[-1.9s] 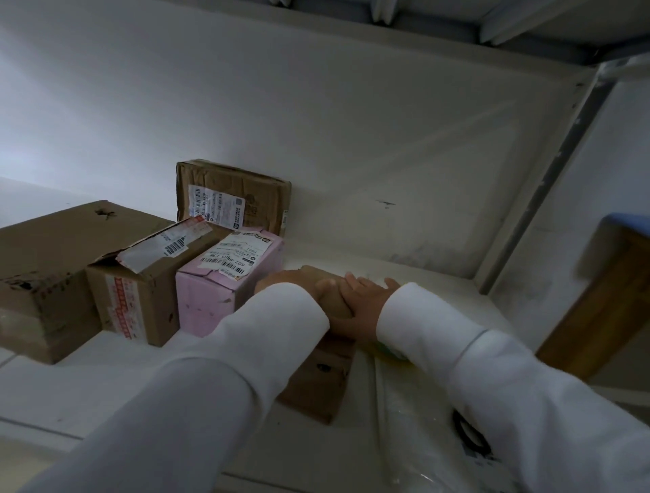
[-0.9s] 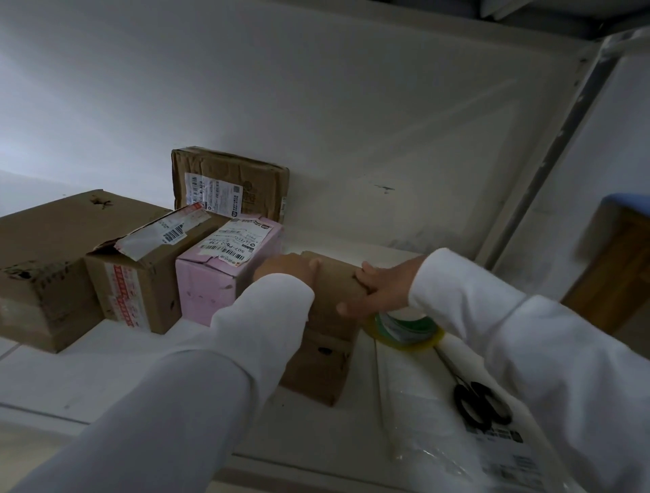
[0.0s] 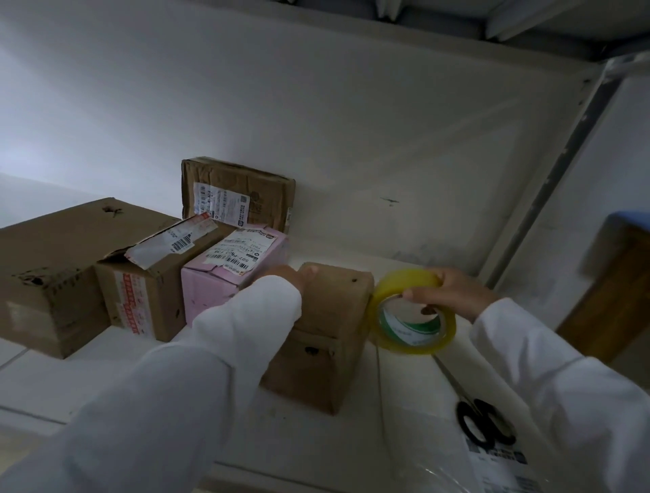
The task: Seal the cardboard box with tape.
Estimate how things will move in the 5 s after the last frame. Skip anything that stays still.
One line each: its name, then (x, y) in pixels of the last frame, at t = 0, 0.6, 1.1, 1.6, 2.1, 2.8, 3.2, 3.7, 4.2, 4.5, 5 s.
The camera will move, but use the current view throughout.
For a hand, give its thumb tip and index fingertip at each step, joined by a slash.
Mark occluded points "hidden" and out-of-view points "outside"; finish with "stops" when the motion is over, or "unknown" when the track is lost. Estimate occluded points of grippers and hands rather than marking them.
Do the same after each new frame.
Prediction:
small brown cardboard box: (321, 330) (308, 334) (307, 327) (312, 326) (333, 334) (308, 308) (306, 305) (311, 306) (312, 307) (316, 307) (313, 326)
yellowish packing tape roll: (410, 311) (340, 247) (415, 294) (409, 341) (375, 265) (341, 257) (377, 277) (398, 294) (415, 354) (411, 367) (439, 340)
left hand: (313, 271)/(285, 276) (329, 254)/(316, 258) (342, 308)/(298, 255) (349, 308)/(347, 259) (339, 288)/(321, 255) (326, 315)/(305, 262) (326, 303)/(303, 260) (339, 325)/(331, 262) (337, 331)/(328, 264) (344, 330)/(332, 265) (329, 307)/(327, 274)
right hand: (398, 295)/(403, 293) (313, 204)/(323, 207) (366, 226)/(379, 251) (366, 285)/(378, 306) (361, 215)/(348, 250) (323, 218)/(321, 250) (352, 224)/(354, 252) (370, 218)/(366, 267) (368, 301)/(380, 332) (369, 310)/(380, 332) (386, 274)/(393, 311)

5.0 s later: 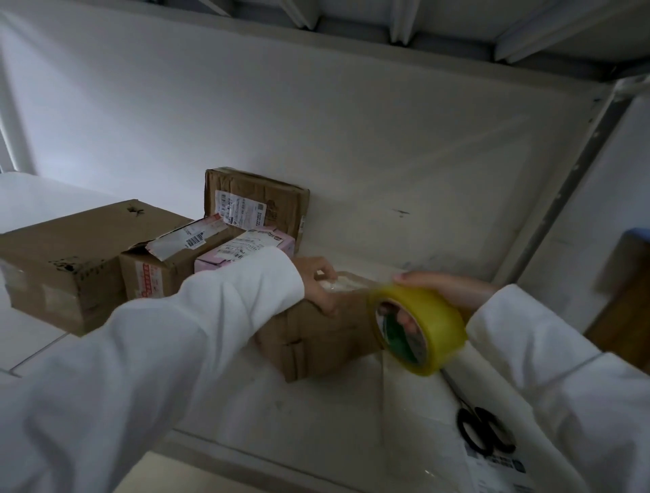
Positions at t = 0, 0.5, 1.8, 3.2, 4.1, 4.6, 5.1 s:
small brown cardboard box: (320, 327) (331, 302) (317, 315) (310, 308) stops
yellowish packing tape roll: (416, 327) (371, 248) (346, 257) (402, 289) (379, 336) stops
left hand: (336, 310)/(335, 279) (359, 314)/(326, 246) (322, 271)/(303, 257) (333, 306)/(303, 246) (347, 305)/(349, 289) (354, 290)/(336, 263) (343, 293)/(347, 274)
right hand: (389, 280)/(393, 314) (361, 208)/(352, 236) (331, 216)/(325, 246) (372, 253)/(385, 287) (353, 293)/(365, 306) stops

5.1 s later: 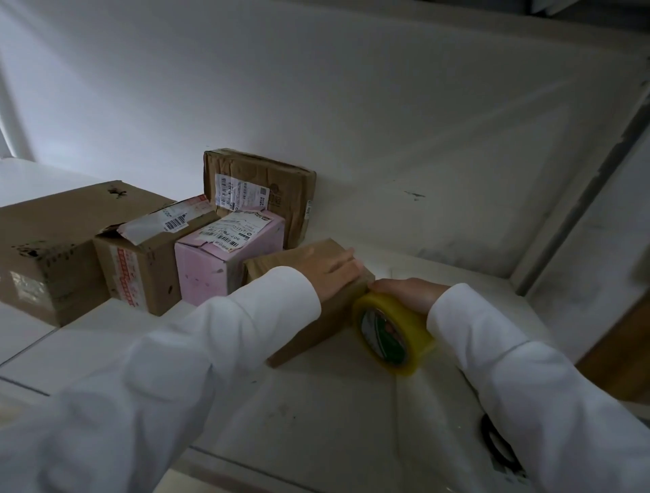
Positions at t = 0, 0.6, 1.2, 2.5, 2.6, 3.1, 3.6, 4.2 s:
left hand: (353, 285)/(358, 264) (367, 278)/(355, 277) (360, 296)/(329, 248) (352, 288)/(318, 247) (352, 287)/(317, 247) (350, 294)/(324, 250) (360, 280)/(354, 272) (362, 273)/(337, 265)

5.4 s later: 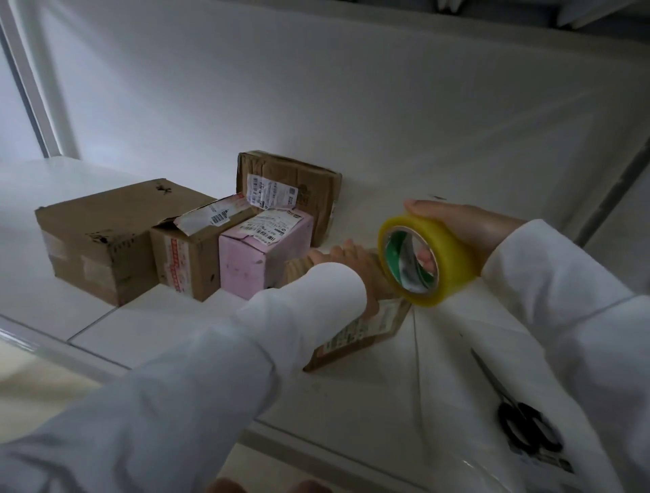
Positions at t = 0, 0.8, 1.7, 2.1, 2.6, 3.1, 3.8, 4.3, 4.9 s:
small brown cardboard box: (350, 310) (345, 311) (329, 301) (327, 300) (335, 300) (331, 310) (341, 313) (341, 312) (335, 310)
yellowish packing tape roll: (427, 259) (444, 298) (383, 256) (401, 280) (413, 343) (394, 234) (417, 259) (431, 315) (408, 304)
left hand: (377, 305)/(362, 246) (369, 282)/(350, 274) (359, 298)/(323, 233) (360, 294)/(326, 234) (357, 293)/(324, 247) (355, 256)/(325, 243) (376, 298)/(341, 236) (368, 291)/(349, 232) (397, 249)/(357, 226)
right hand: (401, 201)/(401, 238) (423, 255)/(408, 280) (365, 206)/(365, 244) (384, 238)/(381, 261) (375, 300)/(390, 315) (380, 187)/(373, 223) (383, 203)/(390, 240) (399, 267)/(405, 293) (381, 266)/(388, 284)

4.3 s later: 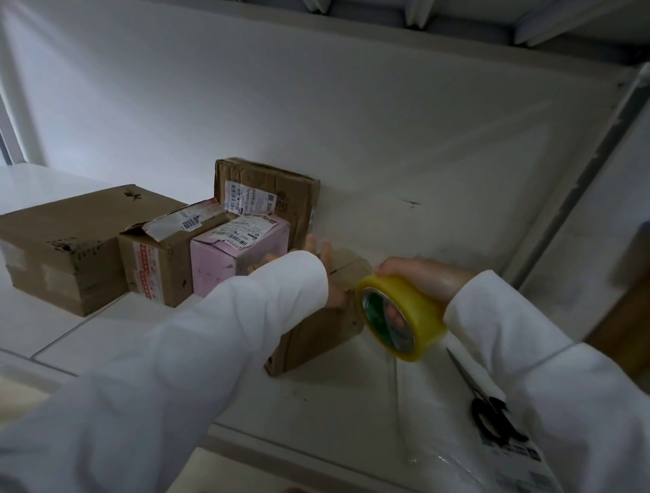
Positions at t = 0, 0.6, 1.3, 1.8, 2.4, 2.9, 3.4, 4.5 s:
small brown cardboard box: (320, 317) (319, 312) (327, 329) (330, 336) stops
yellowish packing tape roll: (400, 316) (382, 307) (384, 295) stops
black-handled scissors: (487, 407) (487, 407) (487, 407) (487, 407) (483, 373) (398, 316) (395, 306) (387, 298)
left hand: (346, 295)/(327, 238) (373, 253)/(335, 231) (352, 265)/(325, 242) (349, 261)/(316, 248) (339, 249)/(312, 244) (338, 263)/(322, 251) (336, 256)/(318, 247) (340, 247)/(313, 244)
right hand: (374, 271)/(380, 296) (358, 270)/(365, 288) (374, 253)/(383, 277) (448, 342)/(465, 351) (488, 401)/(504, 406) (369, 325)/(386, 348) (403, 304)/(363, 353) (367, 276)/(366, 313)

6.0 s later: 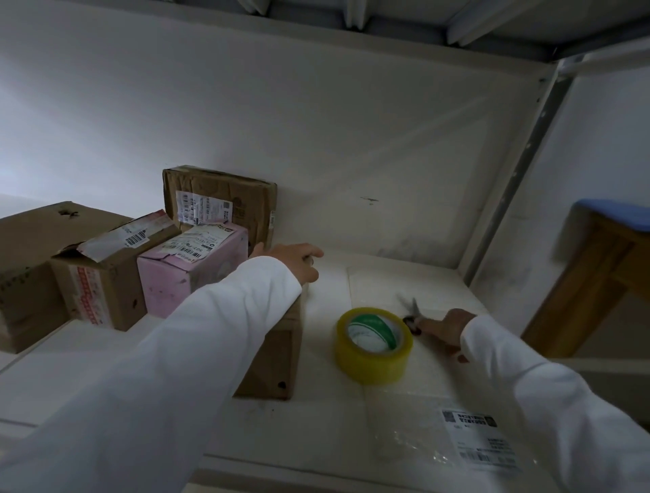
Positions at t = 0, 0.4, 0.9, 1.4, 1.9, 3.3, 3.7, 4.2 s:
small brown cardboard box: (276, 344) (256, 319) (256, 319) (256, 319) (256, 319) (256, 319) (266, 331) (287, 313)
yellowish packing tape roll: (373, 345) (374, 345) (380, 316) (376, 301) (371, 318) (350, 329) (338, 326) (356, 285)
black-handled scissors: (414, 317) (424, 341) (424, 341) (424, 341) (424, 341) (424, 341) (424, 341) hidden
left hand: (312, 270)/(324, 252) (315, 258)/(318, 243) (363, 278)/(339, 285) (351, 262)/(351, 268) (350, 262)/(348, 272) (326, 259)/(310, 237) (274, 281)/(250, 288) (280, 224)/(270, 308)
right hand: (411, 319)/(438, 337) (409, 368)/(375, 339) (360, 297)/(380, 315) (364, 286)/(378, 300) (362, 272)/(359, 267) (340, 296)/(339, 303) (322, 283)/(320, 288) (306, 220)/(315, 231)

